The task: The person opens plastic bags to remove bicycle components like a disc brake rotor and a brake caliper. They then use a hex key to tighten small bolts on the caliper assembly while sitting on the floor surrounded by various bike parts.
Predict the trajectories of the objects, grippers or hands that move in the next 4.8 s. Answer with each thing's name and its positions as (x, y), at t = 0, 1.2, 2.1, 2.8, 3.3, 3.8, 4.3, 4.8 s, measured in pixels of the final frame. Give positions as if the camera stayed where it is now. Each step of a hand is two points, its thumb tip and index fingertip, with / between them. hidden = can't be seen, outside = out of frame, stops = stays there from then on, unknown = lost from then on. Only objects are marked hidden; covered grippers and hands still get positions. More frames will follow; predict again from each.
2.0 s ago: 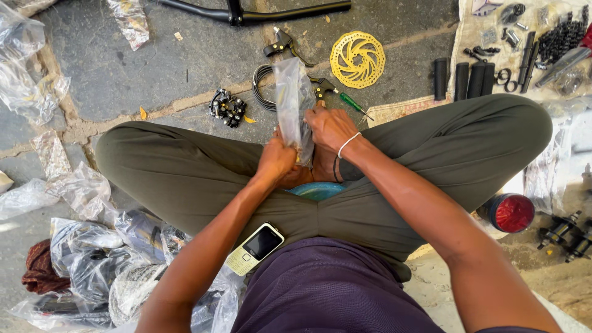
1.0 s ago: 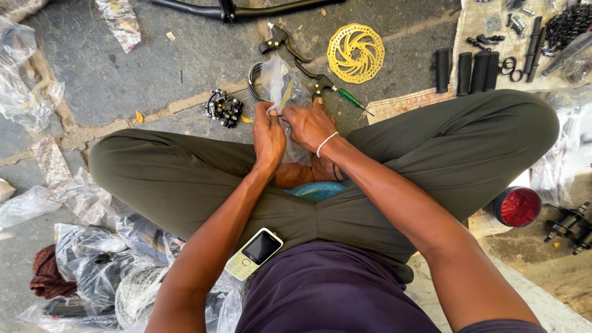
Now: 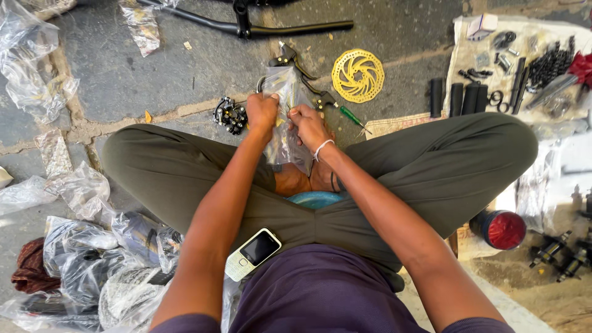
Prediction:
large clear plastic bag: (286, 113) (289, 120) (290, 124) (289, 115) (283, 113) (286, 121) (296, 100) (307, 99)
left hand: (276, 96)/(275, 102) (278, 96)/(276, 105) (273, 100)/(276, 108) (274, 97)/(276, 104) (266, 82)/(265, 86) (256, 87)/(257, 97) (275, 76)/(285, 83) (272, 92)/(294, 95)
right hand: (290, 113)/(289, 117) (294, 111)/(297, 108) (287, 105)/(299, 93) (309, 71)/(316, 70) (295, 138)/(294, 131) (314, 144)/(314, 141) (290, 138)/(302, 128) (319, 68)/(324, 72)

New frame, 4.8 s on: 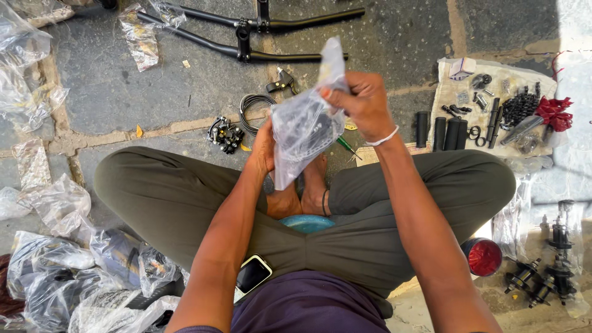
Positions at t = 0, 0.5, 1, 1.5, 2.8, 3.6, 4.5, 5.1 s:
large clear plastic bag: (305, 120) (290, 107) (299, 72) (237, 39) hidden hidden hidden hidden
gold disc brake rotor: (350, 123) (350, 123) (350, 123) (350, 123) (350, 123) (334, 84) (336, 73) (331, 81)
silver disc brake rotor: hidden hidden hidden (284, 135) (315, 113) (338, 98) (348, 89) (342, 93)
left hand: (270, 110)/(290, 115) (244, 104)/(258, 97) (260, 50)/(270, 56) outside (94, 40)/(95, 40) (157, 23)/(151, 11) (178, 28)/(173, 10) (185, 36)/(177, 29)
right hand: (323, 94)/(326, 98) (324, 96)/(330, 96) (333, 82)/(338, 84) (375, 65)/(364, 66) (326, 99)/(334, 100) (362, 101)/(367, 101) (356, 87)/(368, 80) (348, 91)/(357, 91)

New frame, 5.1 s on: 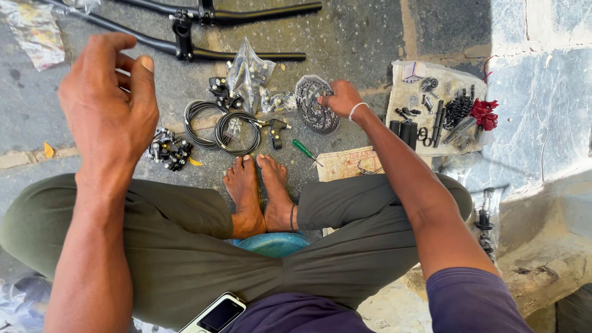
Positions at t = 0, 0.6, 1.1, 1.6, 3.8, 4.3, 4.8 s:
gold disc brake rotor: (316, 104) (385, 174) (376, 249) (312, 236) (464, 173) hidden hidden
silver disc brake rotor: (316, 105) (338, 112) (317, 181) (277, 198) (450, 176) (455, 187) (455, 187)
hex key: hidden hidden hidden (326, 204) hidden hidden (438, 120)
left hand: (145, 61)/(133, 52) (268, 101)/(303, 90) (275, 172)/(301, 153) (277, 192)/(278, 193) unknown
right hand: (321, 102)/(329, 101) (360, 143)/(358, 122) (354, 173)/(341, 173) (333, 183)/(308, 192) (379, 156)/(373, 161) (374, 136)/(374, 139) (464, 90)/(438, 91)

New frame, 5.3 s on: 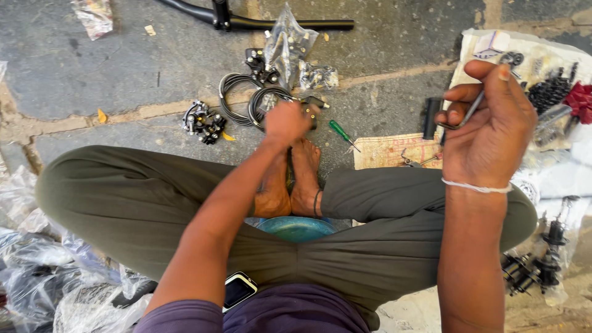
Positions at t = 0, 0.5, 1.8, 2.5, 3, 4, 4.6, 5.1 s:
hex key: (472, 109) (473, 120) (433, 101) hidden hidden hidden hidden hidden
small clear plastic bag: (289, 46) (289, 46) (299, 40) (283, 87) (270, 136) (280, 143) (292, 129) (272, 123)
pair of black brake levers: hidden hidden hidden (285, 99) (281, 126) (291, 131) hidden hidden
black brake lever: (313, 105) (312, 99) (327, 123) (327, 123) hidden hidden hidden hidden
left hand: (307, 110)/(293, 109) (309, 106)/(309, 115) (298, 34)/(280, 24) (257, 59)/(243, 52) (240, 115)/(242, 114) (272, 123)/(277, 121) (282, 126)/(284, 112) (260, 111)/(262, 107)
right hand: (508, 72)/(472, 75) (512, 77)/(475, 77) (461, 61)/(435, 61) (367, 95)/(354, 104) (333, 95)/(326, 111) (299, 120)/(306, 121) (294, 131)/(296, 131) (287, 125)/(292, 128)

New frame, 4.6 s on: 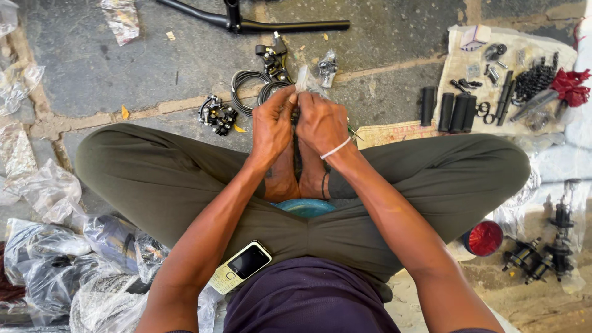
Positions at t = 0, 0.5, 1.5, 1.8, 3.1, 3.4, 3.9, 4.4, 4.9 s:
small clear plastic bag: (306, 85) (288, 83) (312, 84) (309, 95) (280, 125) (280, 119) (284, 109) (300, 98) (293, 121)
pair of black brake levers: hidden hidden (314, 93) (308, 98) (282, 127) (286, 124) (282, 107) (291, 86) (299, 96)
left hand: (294, 97)/(295, 87) (274, 86)/(274, 86) (302, 96)/(299, 103) (288, 83)/(295, 90) (253, 79)/(269, 95) (252, 80)/(266, 97) (249, 78)/(270, 88) (282, 97)/(277, 86) (286, 105)/(282, 96)
right hand: (304, 103)/(306, 103) (298, 95)/(303, 100) (329, 78)/(330, 85) (331, 88)/(331, 82) (306, 89)/(307, 99) (303, 91)/(305, 102) (317, 75)/(306, 90) (329, 74)/(337, 94) (320, 81)/(321, 79)

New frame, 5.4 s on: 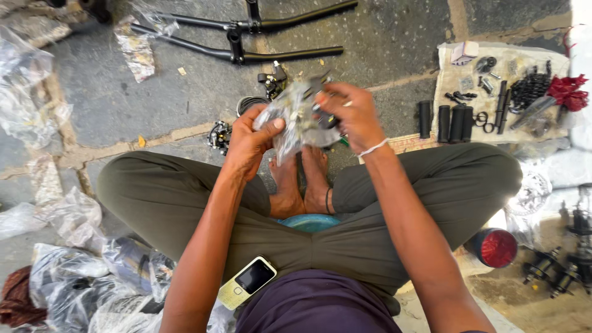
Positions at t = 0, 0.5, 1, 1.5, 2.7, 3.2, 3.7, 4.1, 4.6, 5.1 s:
hex key: hidden hidden hidden hidden (302, 125) (300, 120) (292, 129) (306, 127) (309, 132) (325, 128)
small clear plastic bag: (293, 120) (275, 88) (269, 111) (76, 120) stops
pair of black brake levers: (316, 109) (331, 79) (312, 97) (303, 101) (286, 112) (291, 113) (289, 110) (290, 110) (294, 109) (299, 110)
left hand: (280, 121)/(280, 115) (246, 102)/(249, 99) (260, 89)/(269, 96) (162, 81)/(194, 76) (283, 118)/(277, 112) (288, 120)/(286, 114) (287, 118)/(283, 109) (292, 121)/(285, 109) (293, 121)/(286, 109) (291, 131)/(289, 96)
right hand: (320, 99)/(317, 93) (362, 70)/(357, 60) (341, 88)/(333, 83) (340, 76)/(331, 90) (307, 120)/(303, 120) (308, 117)/(307, 125) (300, 127)/(301, 129) (302, 129)/(312, 129) (302, 130)/(304, 128) (319, 109)/(316, 121)

